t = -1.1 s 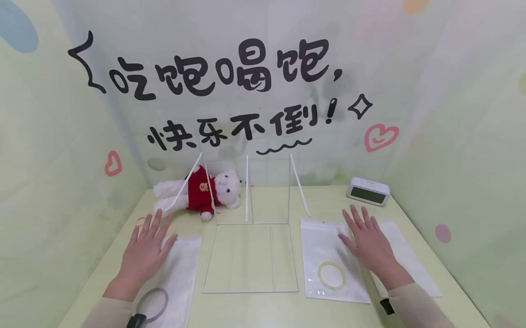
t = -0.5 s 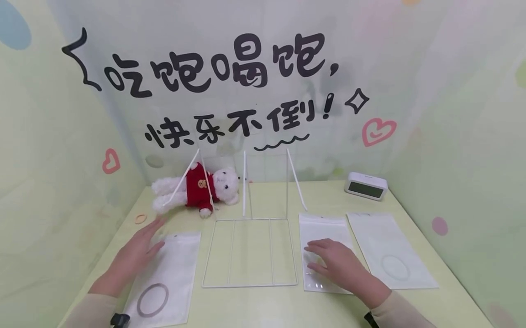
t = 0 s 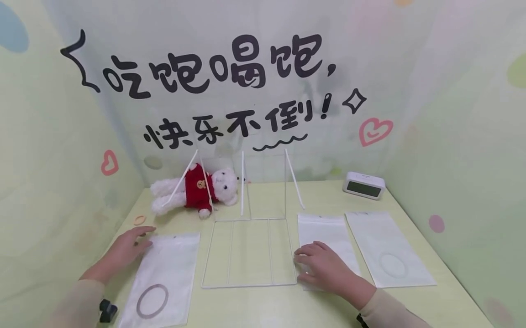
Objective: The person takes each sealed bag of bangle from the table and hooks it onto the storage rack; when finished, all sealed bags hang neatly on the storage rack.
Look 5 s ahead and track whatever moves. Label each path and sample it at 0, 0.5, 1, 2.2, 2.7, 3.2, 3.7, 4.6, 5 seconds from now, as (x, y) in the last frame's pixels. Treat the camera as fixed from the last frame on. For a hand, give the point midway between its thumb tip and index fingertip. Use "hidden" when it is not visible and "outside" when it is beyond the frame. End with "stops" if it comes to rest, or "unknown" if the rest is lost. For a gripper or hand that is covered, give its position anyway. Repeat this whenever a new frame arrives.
sealed bag with brown bangle: (163, 278) (163, 278) (161, 278) (164, 275) (165, 274) (172, 254) (159, 239) (157, 232) (165, 232)
left hand: (152, 237) (152, 237) (153, 238) (145, 234) (142, 228) (134, 220) (117, 210) (115, 199) (123, 195)

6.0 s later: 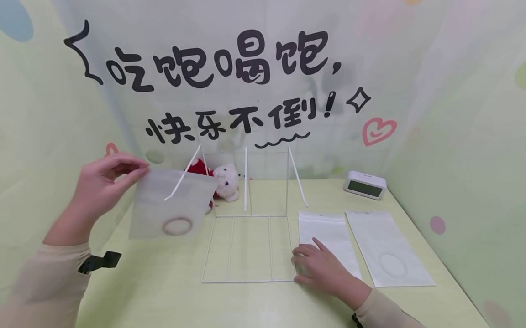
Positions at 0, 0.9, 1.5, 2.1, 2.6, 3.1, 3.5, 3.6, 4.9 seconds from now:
sealed bag with brown bangle: (171, 206) (189, 191) (193, 189) stops
left hand: (142, 171) (156, 161) (152, 197) (195, 250) (203, 269) (204, 273) stops

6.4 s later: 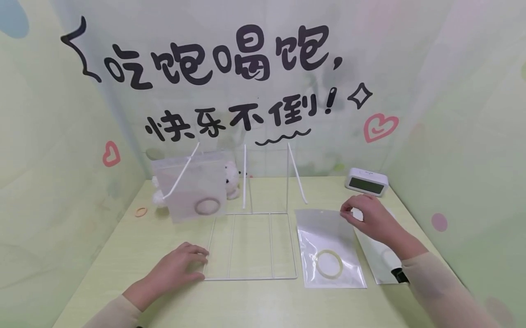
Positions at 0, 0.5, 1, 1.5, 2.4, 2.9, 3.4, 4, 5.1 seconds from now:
sealed bag with yellow-green bangle: (328, 247) (324, 245) (320, 246) (315, 237) (284, 240) (270, 235) (273, 221) (260, 203) (254, 206)
right hand: (344, 215) (343, 211) (338, 212) (331, 213) (294, 212) (275, 201) (274, 189) (274, 176) (339, 190)

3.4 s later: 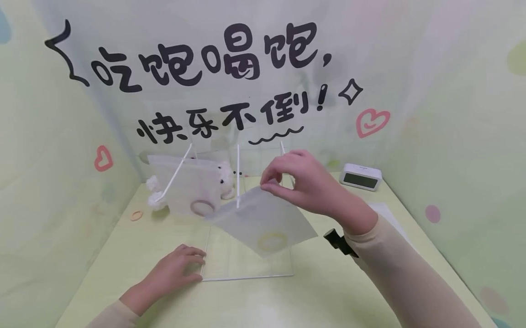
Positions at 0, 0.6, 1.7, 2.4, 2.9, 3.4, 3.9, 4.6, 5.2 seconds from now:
sealed bag with yellow-green bangle: (261, 220) (250, 203) (242, 208) stops
sealed bag with pale bangle: (388, 232) (388, 232) (388, 232) (388, 232) (388, 232) (388, 232) (387, 242) (392, 246) (391, 248)
right hand: (265, 188) (265, 175) (331, 187) (372, 199) (384, 206) (386, 205) (387, 208) (391, 207) (395, 206)

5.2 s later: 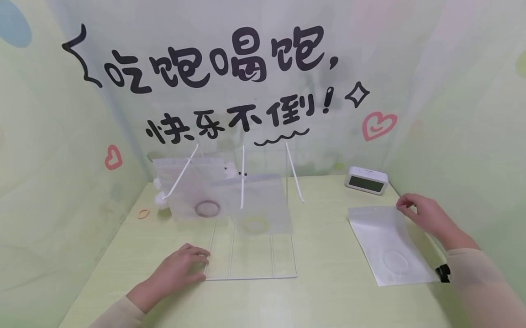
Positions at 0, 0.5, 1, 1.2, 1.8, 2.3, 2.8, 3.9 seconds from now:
sealed bag with pale bangle: (390, 245) (381, 243) (370, 239) (363, 240) (344, 239) (327, 235) (319, 228) (297, 206)
right hand: (401, 210) (395, 207) (386, 206) (381, 207) (368, 212) (354, 204) (344, 198) (329, 179)

